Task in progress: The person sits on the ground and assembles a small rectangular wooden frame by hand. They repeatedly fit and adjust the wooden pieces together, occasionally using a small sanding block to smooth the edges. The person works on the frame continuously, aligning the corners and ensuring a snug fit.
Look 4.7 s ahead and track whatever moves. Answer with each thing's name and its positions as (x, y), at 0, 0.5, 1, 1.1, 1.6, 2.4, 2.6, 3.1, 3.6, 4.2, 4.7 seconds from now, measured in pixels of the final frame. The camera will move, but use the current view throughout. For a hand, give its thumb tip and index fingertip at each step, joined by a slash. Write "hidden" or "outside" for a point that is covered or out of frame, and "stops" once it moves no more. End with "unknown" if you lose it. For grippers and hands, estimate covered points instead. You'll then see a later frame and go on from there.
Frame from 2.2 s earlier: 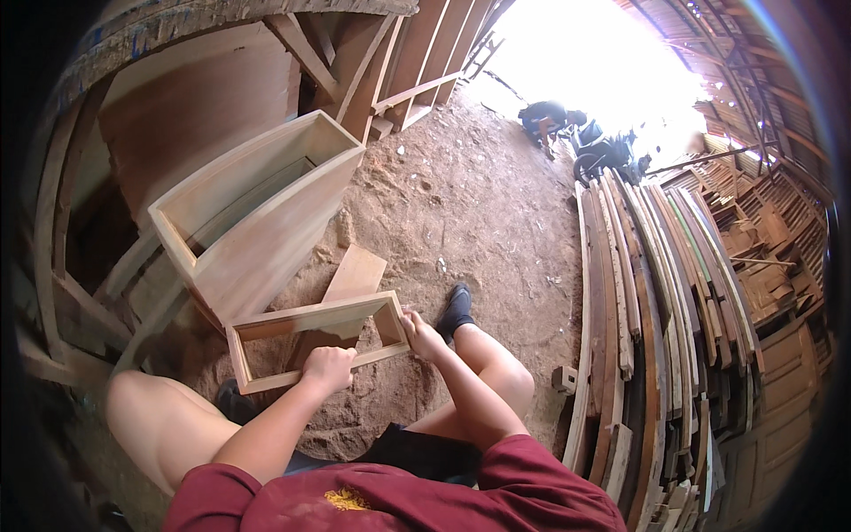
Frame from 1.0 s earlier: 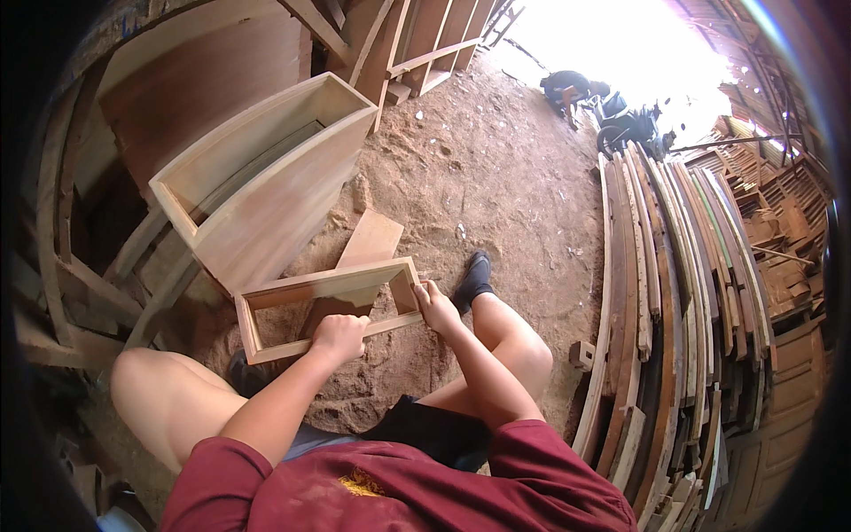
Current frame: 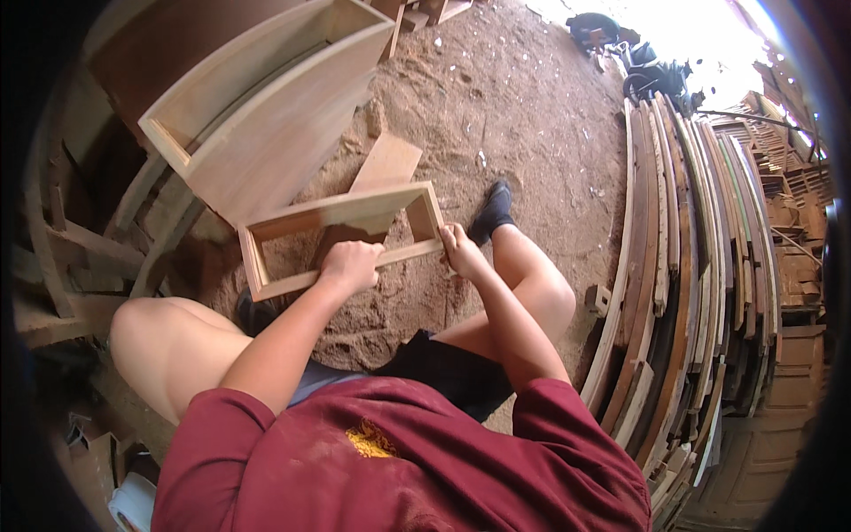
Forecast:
small sanding block: (444, 235) (457, 243) (443, 218) (441, 206) (450, 218) (447, 227) (454, 241) (449, 238) (459, 234) (449, 238) (450, 227)
left hand: (373, 271)/(377, 259) (377, 270)/(377, 259) (375, 272)/(376, 261) (374, 272)/(375, 262) (382, 272)/(380, 261) (379, 270)/(382, 255) (381, 272)/(380, 261) (396, 271)/(386, 260) stops
right hand: (447, 230)/(451, 229) (452, 233)/(455, 231) (442, 209)/(443, 205) (438, 197)/(439, 194) (445, 213)/(447, 208) (447, 225)/(450, 218) (450, 238)/(451, 230) (448, 231)/(453, 228) (452, 233)/(456, 229) (449, 236)/(453, 231) (445, 227)/(453, 226)

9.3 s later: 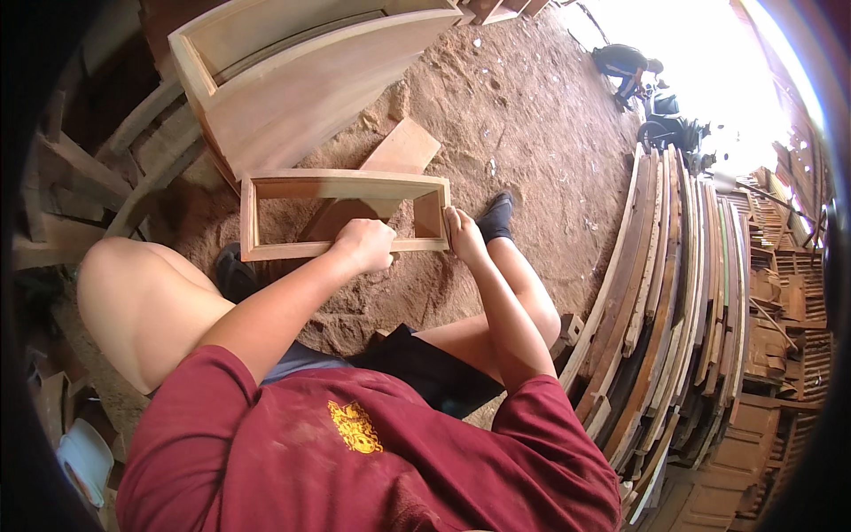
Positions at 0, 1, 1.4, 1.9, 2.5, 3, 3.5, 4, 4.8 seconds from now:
small sanding block: (448, 219) (440, 178) (452, 216) (473, 216) (453, 254) (447, 234) (451, 244) (449, 242) (455, 262)
right hand: (450, 209)/(446, 213) (446, 170)/(443, 176) (451, 210)/(453, 209) (472, 205)/(473, 215) (448, 238)/(445, 244) (450, 229)/(450, 237) (454, 234)/(453, 244) (451, 232)/(452, 240) (454, 251)/(457, 257)

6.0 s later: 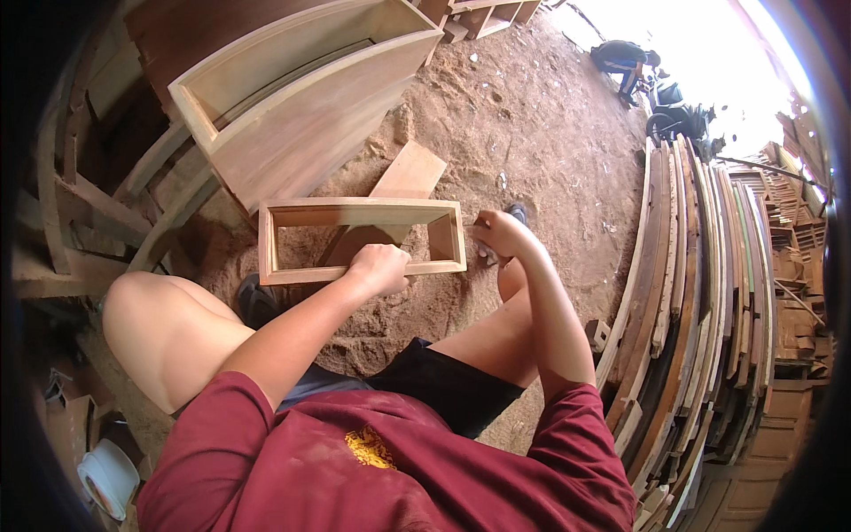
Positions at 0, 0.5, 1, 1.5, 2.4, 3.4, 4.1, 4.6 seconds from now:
small sanding block: (477, 230) (477, 200) (481, 175) (481, 170) (482, 188) (445, 186) (427, 191) (423, 192)
left hand: (401, 279)/(396, 270) (408, 283)/(395, 273) (433, 243)/(420, 239) (421, 244)/(419, 237) (425, 228)/(420, 226) (398, 237)/(386, 237) (404, 238)/(397, 237) (409, 233)/(402, 231)
right hand: (469, 230)/(477, 226) (479, 207)/(478, 194) (482, 190)/(479, 180) (484, 186)/(483, 179) (488, 204)/(478, 194) (450, 202)/(451, 199) (427, 198)/(436, 203) (428, 206)/(429, 203)

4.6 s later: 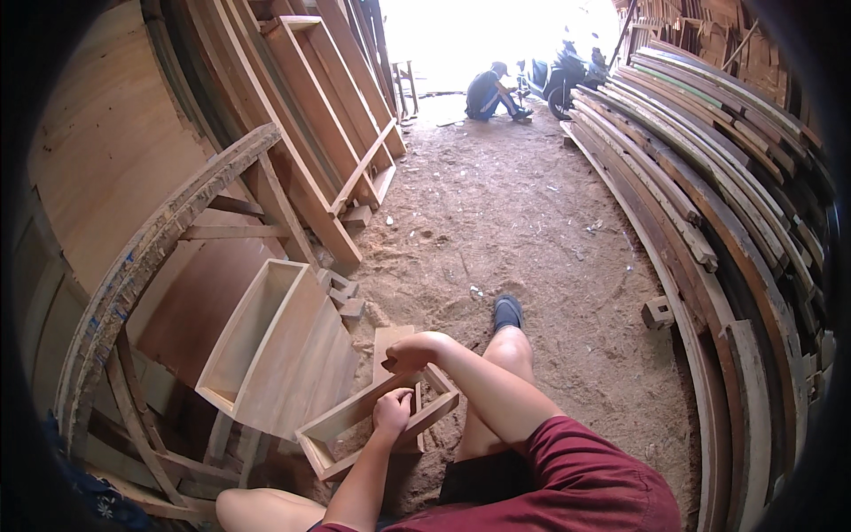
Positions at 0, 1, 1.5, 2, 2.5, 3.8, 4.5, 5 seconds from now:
right hand: (398, 372)/(403, 367) (387, 369)/(387, 363) (384, 362)/(391, 356) (387, 363)/(392, 361) (386, 363)/(390, 363) (402, 364)/(396, 362) (398, 373)/(390, 366) (393, 355)/(389, 353)

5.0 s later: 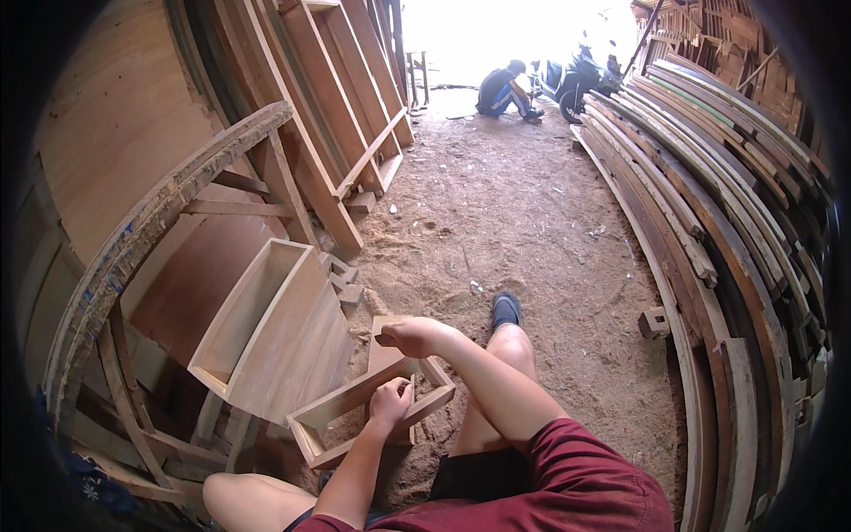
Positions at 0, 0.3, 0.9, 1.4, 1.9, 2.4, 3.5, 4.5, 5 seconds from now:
small sanding block: (384, 339) (388, 357) (430, 368) (450, 361) (446, 350) (445, 342) (424, 336) (430, 340) (445, 354)
left hand: (411, 386)/(408, 385) (411, 384)/(407, 384) (437, 402)/(421, 398) (435, 409)/(423, 402) stops
right hand: (392, 345)/(388, 342) (390, 361)/(396, 355) (428, 360)/(442, 357) (444, 361)/(449, 358) (441, 343)/(451, 350) (436, 336)/(448, 344) (421, 334)/(430, 334) (425, 333)/(430, 337) (442, 345)/(447, 349)

